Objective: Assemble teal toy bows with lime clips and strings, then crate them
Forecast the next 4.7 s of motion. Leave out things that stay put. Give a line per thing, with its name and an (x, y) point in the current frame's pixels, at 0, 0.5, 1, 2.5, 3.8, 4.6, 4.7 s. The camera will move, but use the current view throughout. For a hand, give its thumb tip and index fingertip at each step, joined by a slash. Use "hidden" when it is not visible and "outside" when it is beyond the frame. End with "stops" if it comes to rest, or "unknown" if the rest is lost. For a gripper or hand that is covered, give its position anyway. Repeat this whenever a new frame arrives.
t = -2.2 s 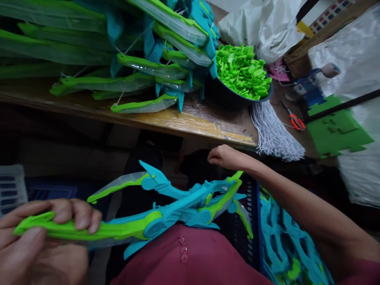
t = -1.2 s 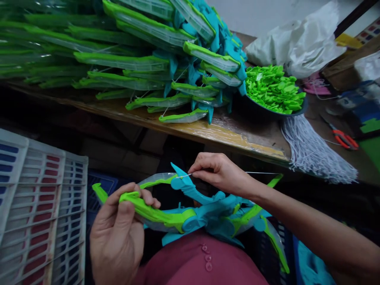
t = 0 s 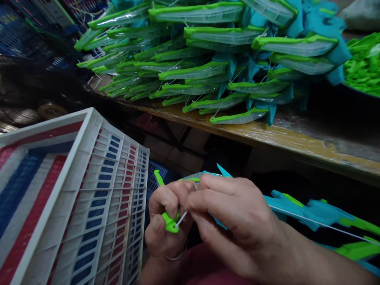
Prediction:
teal and lime toy bow: (285, 208) (289, 210) (291, 208) hidden (287, 218) (282, 213) (285, 212)
white bow string: (309, 219) (311, 223) (310, 214) (297, 216) (327, 190) (309, 176) (307, 177)
left hand: (163, 213)/(172, 219) (157, 222)/(172, 219) (152, 222)/(171, 218) unknown
right hand: (198, 214)/(195, 229) (195, 220)/(196, 240) (196, 210)/(191, 225) (184, 216)/(181, 228) (200, 170)/(196, 175) (197, 176)/(208, 182) (200, 174)/(206, 181)

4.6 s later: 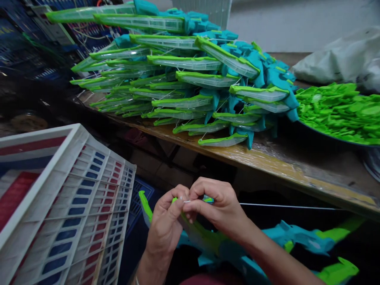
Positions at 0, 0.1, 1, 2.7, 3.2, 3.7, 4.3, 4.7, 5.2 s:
teal and lime toy bow: (264, 240) (266, 239) (265, 238) (295, 122) outside outside hidden hidden hidden
teal and lime toy bow: hidden hidden hidden hidden hidden (285, 257) (258, 240) (267, 218) (259, 220)
small lime clip: hidden hidden hidden hidden hidden hidden hidden (334, 114) (354, 191)
left hand: (184, 197)/(187, 208) (184, 193)/(187, 203) (193, 193)/(199, 205) unknown
right hand: (183, 204)/(193, 210) (187, 201)/(192, 209) (201, 195)/(200, 207) unknown

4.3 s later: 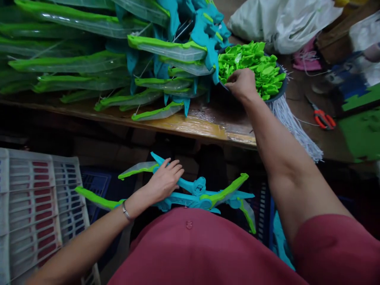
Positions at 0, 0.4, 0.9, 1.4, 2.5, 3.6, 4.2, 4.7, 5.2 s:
teal and lime toy bow: (196, 187) (201, 170) (192, 175) (182, 196) (187, 186) (187, 184) (185, 186) (182, 191) (173, 190)
small lime clip: hidden (245, 76) (232, 140) (195, 190) (188, 190) (189, 183) (190, 192) (184, 197) (175, 194)
left hand: (179, 184)/(184, 173) (188, 171)/(191, 173) (178, 187)/(179, 177) (185, 213)/(180, 207) (195, 194)/(194, 190) (194, 191)/(195, 188) (190, 196)/(186, 198) (185, 199)/(180, 202) (177, 193)/(173, 198)
right hand: (233, 71)/(236, 84) (246, 76)/(244, 75) (234, 136)/(231, 132) (202, 194)/(194, 191) (196, 201)/(186, 198) (196, 194)/(190, 191) (188, 197)/(188, 178) (186, 201)/(186, 188) (191, 180)/(192, 170)

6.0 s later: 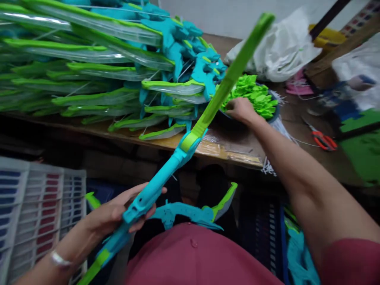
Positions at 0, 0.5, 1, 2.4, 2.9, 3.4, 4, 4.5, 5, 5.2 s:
teal and lime toy bow: (138, 207) (147, 195) (169, 192) (172, 201) (181, 199) (185, 200) (201, 191) (179, 206) (176, 218) (168, 228)
small lime clip: (229, 107) (252, 116) (181, 204) (178, 202) (180, 202) (184, 200) (201, 190) (177, 206) (174, 218) (166, 229)
white bow string: hidden hidden hidden hidden (270, 159) (267, 158) (233, 183) (227, 195) (192, 211) (202, 220)
left hand: (121, 213)/(160, 188) (138, 193)/(159, 195) (170, 192)/(173, 197) (181, 203)/(175, 204) (181, 196)/(181, 189) (186, 211)/(180, 202) (199, 203)/(207, 197) (176, 213)/(181, 214) (172, 224)/(179, 228) (162, 236)/(171, 234)
right hand: (225, 108)/(226, 110) (250, 120)/(252, 114) (181, 210)/(183, 207) (177, 208)/(184, 196) (258, 172)/(259, 176) (263, 169)/(260, 171) (212, 206)/(209, 214) (194, 216)/(193, 222) (209, 194)/(196, 197) (242, 172)/(234, 173)

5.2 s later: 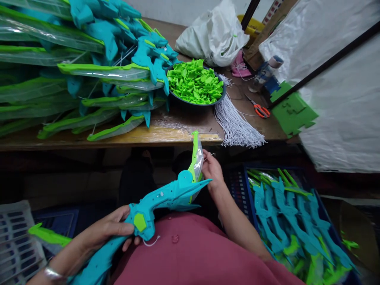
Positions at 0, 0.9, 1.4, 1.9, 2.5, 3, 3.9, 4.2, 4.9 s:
teal and lime toy bow: (141, 220) (138, 226) (140, 226) (141, 225) (144, 202) (172, 172) (153, 192) (152, 192) (108, 237)
small lime clip: (140, 222) (139, 234) (140, 234) (142, 234) hidden hidden hidden hidden hidden
white bow string: (178, 202) (177, 190) (178, 191) (178, 191) (182, 174) (212, 160) (190, 161) (189, 164) (116, 243)
left hand: (134, 229)/(147, 225) (139, 237)/(140, 218) (136, 235)/(136, 216) (136, 235)/(139, 217) (138, 213)/(146, 200) (171, 178)/(169, 174) (95, 205)/(88, 194) (58, 193)/(73, 184) outside
right hand: (205, 149)/(200, 152) (200, 152)/(196, 153) (202, 153)/(198, 154) (202, 152)/(199, 154) (217, 151)/(212, 150) (242, 137)/(238, 140) (120, 173)/(129, 175) (127, 174)/(125, 177) outside/(36, 283)

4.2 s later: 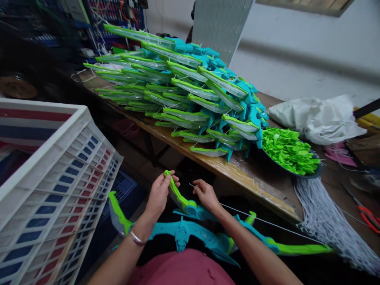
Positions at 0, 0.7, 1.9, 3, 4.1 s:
teal and lime toy bow: (223, 219) (241, 238) hidden (235, 238) (243, 234)
white bow string: (258, 219) (261, 250) (269, 229) (282, 238) (278, 233)
left hand: (170, 173)/(172, 171) (171, 227)/(178, 233) unknown
right hand: (195, 186)/(192, 186) (193, 233)/(185, 228) (196, 213)/(190, 204) (201, 194)/(202, 194) (198, 189)/(202, 196)

